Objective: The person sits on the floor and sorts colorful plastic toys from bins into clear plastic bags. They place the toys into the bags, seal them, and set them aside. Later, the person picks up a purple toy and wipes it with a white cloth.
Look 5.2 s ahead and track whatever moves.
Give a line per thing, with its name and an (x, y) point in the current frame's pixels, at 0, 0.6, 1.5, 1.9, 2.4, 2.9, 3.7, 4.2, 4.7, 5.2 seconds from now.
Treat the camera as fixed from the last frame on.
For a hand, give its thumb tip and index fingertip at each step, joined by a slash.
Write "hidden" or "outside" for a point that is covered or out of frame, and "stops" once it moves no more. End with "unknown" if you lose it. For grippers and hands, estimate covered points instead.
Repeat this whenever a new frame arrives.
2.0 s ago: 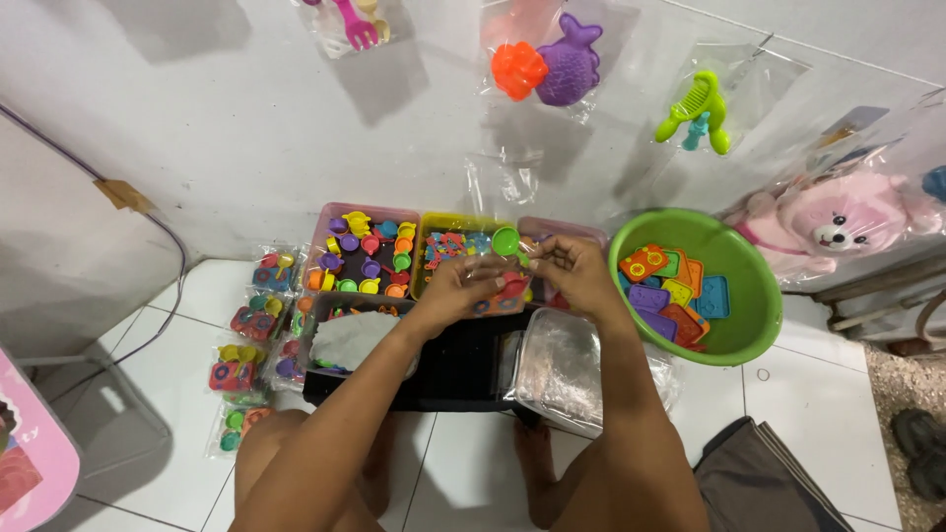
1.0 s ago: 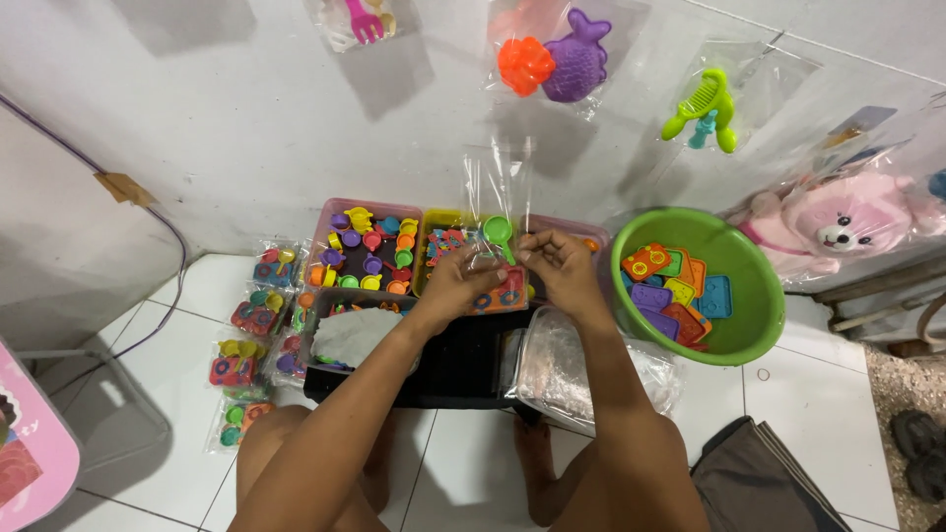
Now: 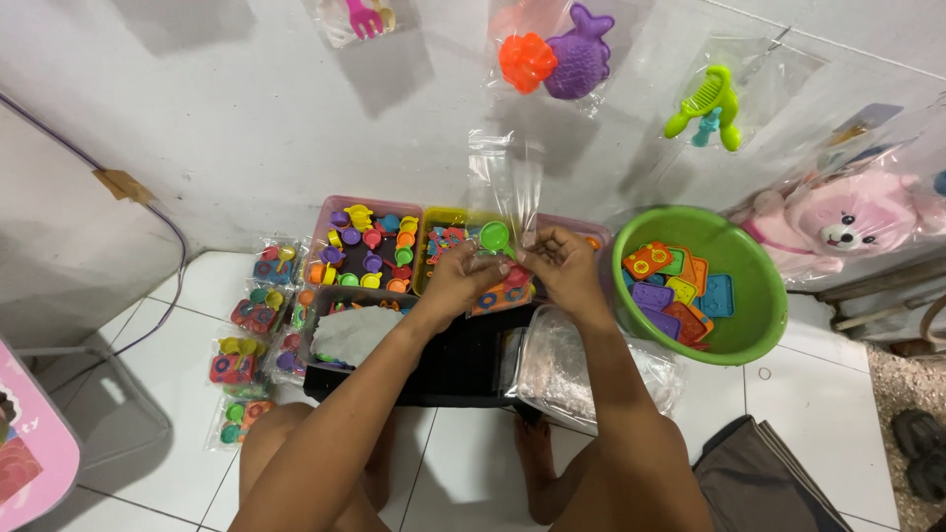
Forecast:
left hand: (508, 271)/(501, 248) (489, 245)/(501, 237) (492, 243)/(499, 248) (521, 301)/(510, 252) (509, 297)/(521, 276) (511, 298)/(521, 278) (523, 303)/(522, 275) (528, 301)/(526, 268) (494, 250)/(510, 248) (478, 230)/(501, 229)
right hand: (516, 256)/(526, 243) (513, 265)/(524, 245) (507, 263)/(515, 241) (542, 239)/(549, 232) (534, 245)/(544, 225) (526, 245)/(537, 227) (533, 252)/(542, 238) (527, 249)/(536, 236) (528, 266)/(532, 245) (544, 232)/(547, 229)

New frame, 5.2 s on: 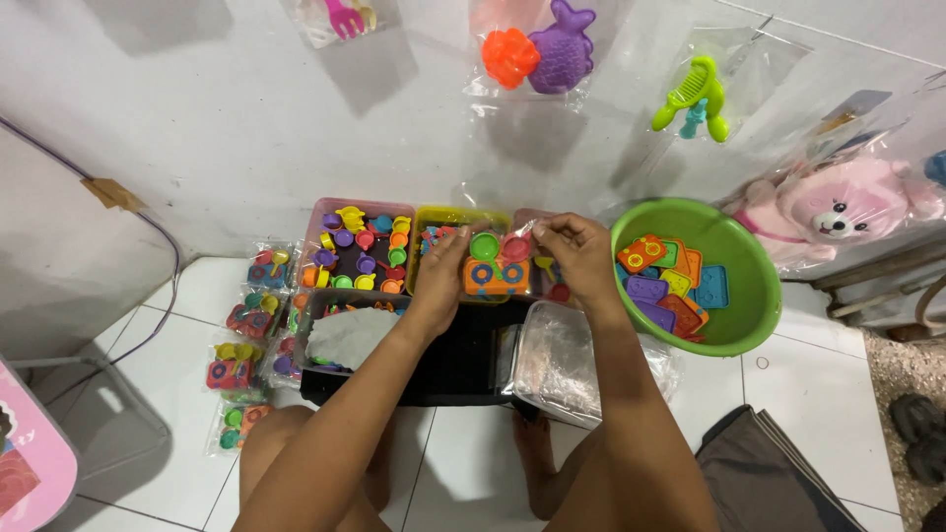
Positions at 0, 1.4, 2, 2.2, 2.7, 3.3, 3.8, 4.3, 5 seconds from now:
left hand: (465, 228)/(489, 226) (465, 230)/(468, 220) (463, 228)/(462, 218) (475, 243)/(471, 221) (464, 242)/(469, 230) (483, 252)/(478, 230) (491, 257)/(481, 241) (488, 250)/(464, 242) (406, 202)/(387, 191)
right hand: (532, 228)/(535, 224) (529, 233)/(539, 215) (530, 236)/(534, 223) (517, 241)/(527, 219) (524, 237)/(525, 230) (537, 230)/(542, 220) (515, 263)/(527, 212) (517, 253)/(524, 215) (602, 219)/(580, 219)

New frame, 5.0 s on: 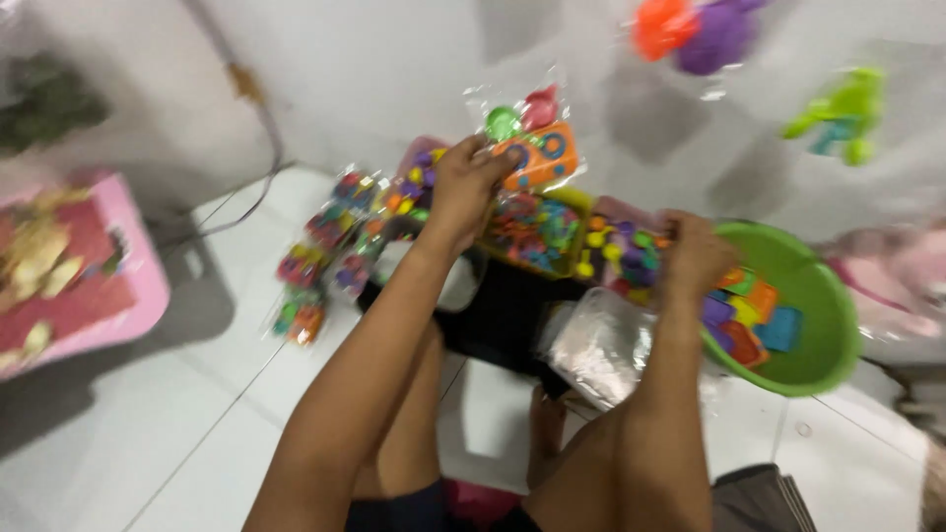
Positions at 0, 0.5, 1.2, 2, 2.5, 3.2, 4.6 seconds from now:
left hand: (520, 148)/(499, 138) (446, 174)/(450, 166) (469, 221)/(461, 219) (477, 219)/(484, 219) (576, 465)/(585, 457) (669, 294)/(682, 283) (509, 234)/(500, 228)
right hand: (689, 225)/(665, 221) (915, 310)/(894, 316) (870, 360)/(865, 365) (849, 337)/(850, 344) (860, 339)/(860, 354) (843, 336)/(844, 341) (791, 284)/(794, 283)

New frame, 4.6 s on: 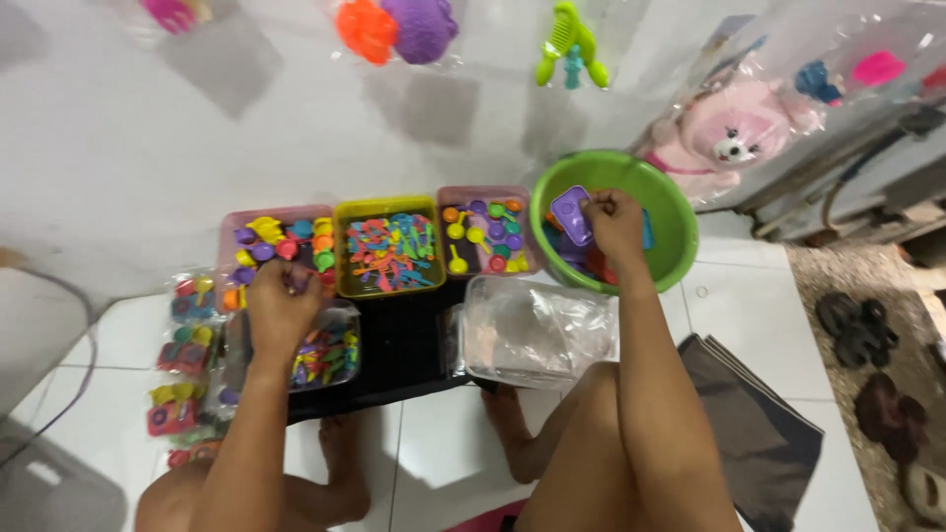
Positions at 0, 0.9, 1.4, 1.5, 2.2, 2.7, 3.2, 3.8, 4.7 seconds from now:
left hand: (315, 283)/(303, 282) (375, 263)/(364, 237) (406, 274)/(378, 224) (407, 275)/(375, 222) (379, 247)/(360, 221) (306, 223)/(354, 217) (282, 238)/(322, 231) (348, 222)/(343, 206) (325, 232)/(358, 239)
right hand: (585, 203)/(588, 201) (395, 267)/(395, 255) (379, 234)/(391, 215) (385, 231)/(391, 219) (382, 232)/(383, 265) (364, 247)/(364, 256) (350, 265)/(328, 244) (363, 251)/(366, 291) (344, 266)/(327, 242)

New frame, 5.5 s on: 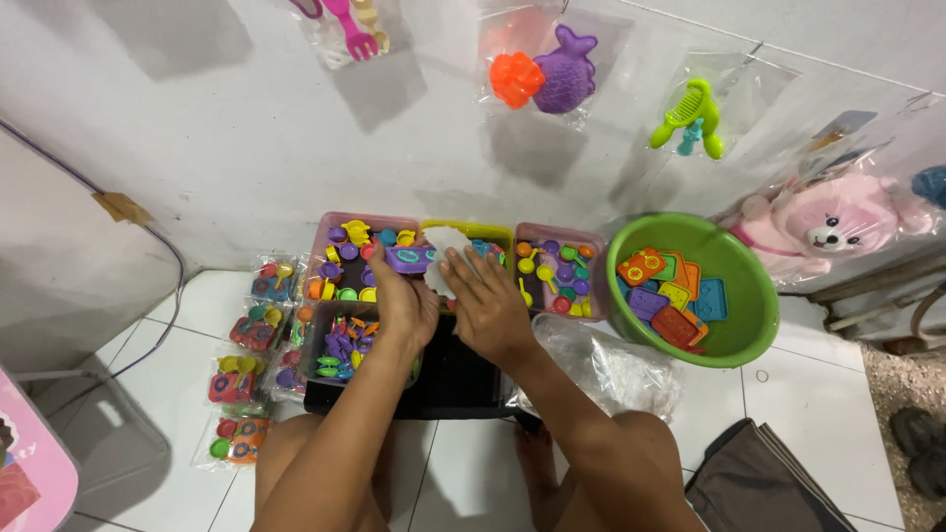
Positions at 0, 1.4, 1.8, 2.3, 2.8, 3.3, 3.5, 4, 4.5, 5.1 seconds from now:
left hand: (372, 239)/(417, 243) (411, 241)/(445, 237) (430, 261)/(446, 273) (447, 256)/(463, 278) (455, 277)/(456, 233) (460, 266)/(467, 242) (457, 256)/(466, 242) (466, 268)/(475, 246) (481, 286)/(470, 233) (474, 263)/(459, 225)
right hand: (461, 289)/(436, 261) (455, 288)/(439, 253) (463, 281)/(446, 250) (469, 278)/(453, 246) (488, 273)/(478, 239) (495, 268)/(479, 243) (494, 271)/(481, 242) (489, 273)/(477, 240) (499, 265)/(483, 243) (495, 269)/(480, 251)

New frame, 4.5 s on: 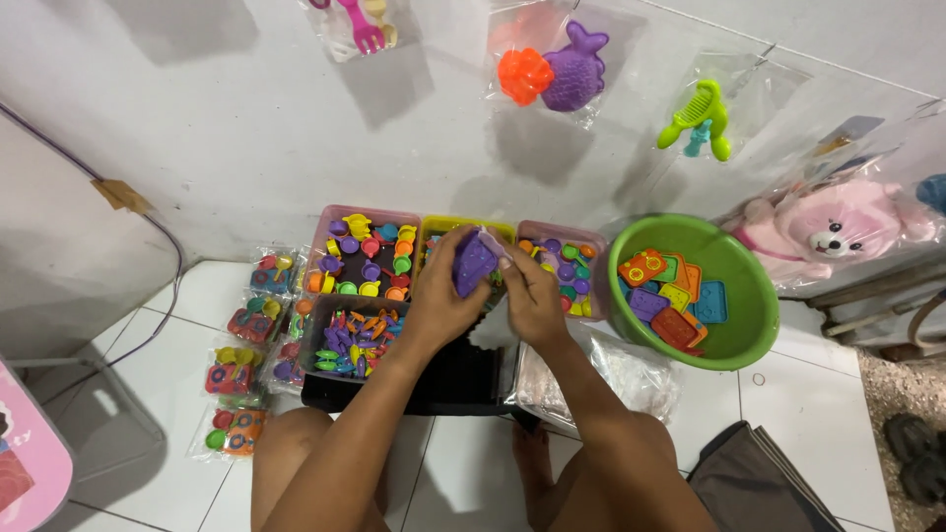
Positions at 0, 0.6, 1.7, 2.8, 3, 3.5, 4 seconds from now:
left hand: (484, 282)/(474, 228) (478, 259)/(462, 220) (444, 241)/(449, 231) (430, 223)/(448, 227) (461, 250)/(477, 268) (454, 250)/(477, 239) (425, 236)/(445, 237)
right hand: (502, 261)/(487, 238) (498, 265)/(483, 247) (483, 276)/(464, 247) (534, 241)/(523, 236) (481, 266)/(470, 234) (489, 264)/(479, 233) (480, 271)/(463, 249)

